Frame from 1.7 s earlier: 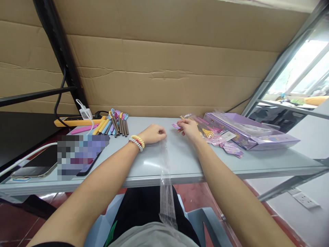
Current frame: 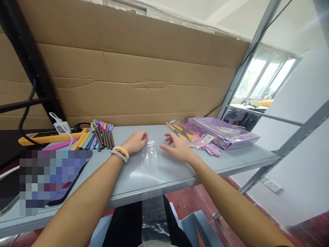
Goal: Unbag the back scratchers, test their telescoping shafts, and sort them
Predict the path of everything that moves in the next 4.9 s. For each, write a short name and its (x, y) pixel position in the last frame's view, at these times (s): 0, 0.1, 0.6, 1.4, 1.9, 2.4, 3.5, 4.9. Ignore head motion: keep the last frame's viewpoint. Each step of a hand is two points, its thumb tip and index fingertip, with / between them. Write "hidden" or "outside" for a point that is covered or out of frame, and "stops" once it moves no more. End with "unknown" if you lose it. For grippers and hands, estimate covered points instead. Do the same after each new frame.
clear plastic sleeve: (152, 192) (161, 183) (172, 169) (144, 138) (180, 97) (213, 123) hidden hidden
yellow telescoping back scratcher: (183, 132) (183, 132) (183, 132) (183, 132) (183, 132) (183, 132) (182, 132) (151, 132)
clear plastic sleeve: hidden hidden hidden hidden hidden hidden (184, 132) (149, 130)
left hand: (146, 140)/(147, 140) (145, 137)/(145, 137) (144, 136)/(145, 137) (121, 122)/(120, 121) (135, 116)/(128, 115) (147, 133)/(144, 128) (147, 139)/(148, 137) (143, 124)/(143, 128)
right hand: (161, 145)/(164, 137) (151, 146)/(154, 137) (154, 150)/(154, 140) (155, 156)/(156, 144) (192, 116)/(190, 114) (212, 124)/(211, 125) (187, 132)/(189, 130) (159, 132)/(162, 133)

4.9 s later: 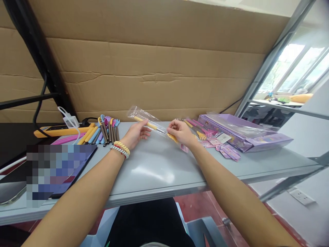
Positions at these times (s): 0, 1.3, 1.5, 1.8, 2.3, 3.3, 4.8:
yellow telescoping back scratcher: (157, 129) (158, 115) (155, 117) (154, 118) (147, 114) (140, 120) (189, 111)
yellow handle grip: (139, 120) (157, 130) (157, 131) (156, 134) (155, 129) (155, 129) (203, 115)
clear plastic sleeve: (154, 127) (159, 116) (157, 121) (155, 122) (144, 112) (135, 118) (140, 123)
small pink label card: (185, 148) (159, 87) (154, 94) (151, 94) (133, 81) (110, 103) (108, 117)
left hand: (148, 120)/(148, 125) (151, 123)/(150, 120) (157, 124)/(157, 130) (161, 128)/(156, 132) (157, 125)/(156, 126) (154, 130)/(154, 123) (121, 119)/(123, 119)
right hand: (166, 130)/(169, 131) (159, 139)/(159, 137) (159, 140)/(158, 138) (160, 142)/(158, 139) (166, 128)/(163, 133) (161, 138)/(166, 140) (211, 111)/(210, 116)

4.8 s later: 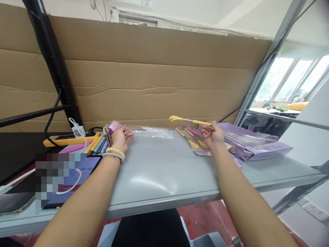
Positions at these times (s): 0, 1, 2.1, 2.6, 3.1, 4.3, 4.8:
yellow telescoping back scratcher: (189, 120) (162, 129) (166, 127) (152, 130) (157, 139) (173, 123) (157, 133)
yellow handle grip: (203, 123) hidden (108, 129) (118, 130) (133, 144) (178, 131) (168, 140)
clear plastic sleeve: (145, 132) (155, 153) stops
small pink label card: (115, 126) (134, 134) (134, 134) (134, 134) (134, 134) (134, 134) (149, 133)
left hand: (126, 128)/(128, 128) (158, 138)/(161, 133) (134, 127)/(135, 127) (146, 129)/(144, 131) (159, 137)/(155, 140) (159, 142)/(154, 137) (158, 144)/(156, 143)
right hand: (210, 120)/(209, 125) (170, 133)/(170, 131) unknown

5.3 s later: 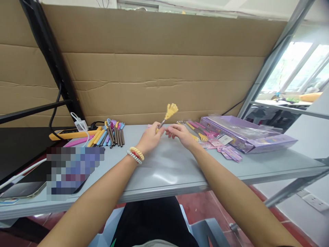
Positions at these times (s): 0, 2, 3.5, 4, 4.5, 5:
yellow telescoping back scratcher: (163, 121) hidden (201, 160) (160, 123) (149, 118) (107, 124)
yellow handle grip: (157, 130) (138, 226) hidden (91, 141) stops
clear plastic sleeve: (160, 147) (160, 147) (160, 147) (160, 147) (160, 147) (146, 149)
left hand: (163, 128)/(161, 130) (143, 225)/(146, 232) (104, 134)/(97, 133) (133, 123)/(132, 127) (141, 128)/(141, 128) (114, 129)/(107, 130)

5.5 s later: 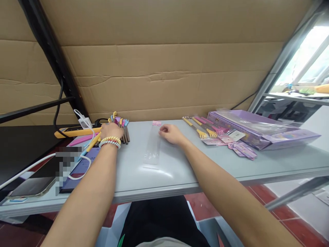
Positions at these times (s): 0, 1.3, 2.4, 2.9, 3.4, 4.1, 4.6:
yellow telescoping back scratcher: (113, 120) (112, 127) stops
clear plastic sleeve: (153, 145) (161, 155) (165, 176) (167, 177) (169, 186) (174, 180) (170, 176)
small pink label card: (157, 123) (155, 127) (157, 135) (157, 136) (157, 137) (156, 133) (157, 131)
left hand: (120, 128)/(112, 126) (156, 137)/(156, 140) (162, 149)/(159, 136) (161, 141)/(157, 139) (152, 131)/(155, 128) (152, 125)/(152, 128) (155, 124)/(152, 119)

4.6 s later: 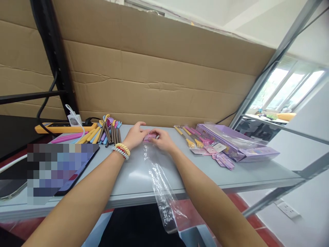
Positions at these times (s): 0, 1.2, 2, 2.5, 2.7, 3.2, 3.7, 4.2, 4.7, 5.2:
clear plastic sleeve: (160, 182) (133, 170) (130, 178) (131, 175) (135, 183) (142, 182) (131, 178) (130, 181) (130, 184) (134, 193)
small pink label card: (150, 137) (148, 133) (162, 122) (155, 133) (153, 132) (154, 131) (199, 122) (228, 157) (225, 159) hidden
left hand: (149, 130)/(146, 125) (143, 135)/(144, 130) (145, 138)/(148, 134) (149, 139)/(150, 134) (151, 135)/(150, 134) (148, 135)/(147, 137) (145, 133)/(145, 131) (146, 135)/(147, 131) (147, 137)/(148, 133) (154, 142)/(152, 139)
right hand: (149, 139)/(148, 136) (153, 134)/(151, 135) (162, 125)/(163, 126) (157, 134)/(161, 135) (155, 134)/(159, 135) (154, 133)/(159, 133) (197, 122)/(202, 123) (224, 157)/(228, 155) (223, 159)/(227, 157) (192, 145)/(195, 142)

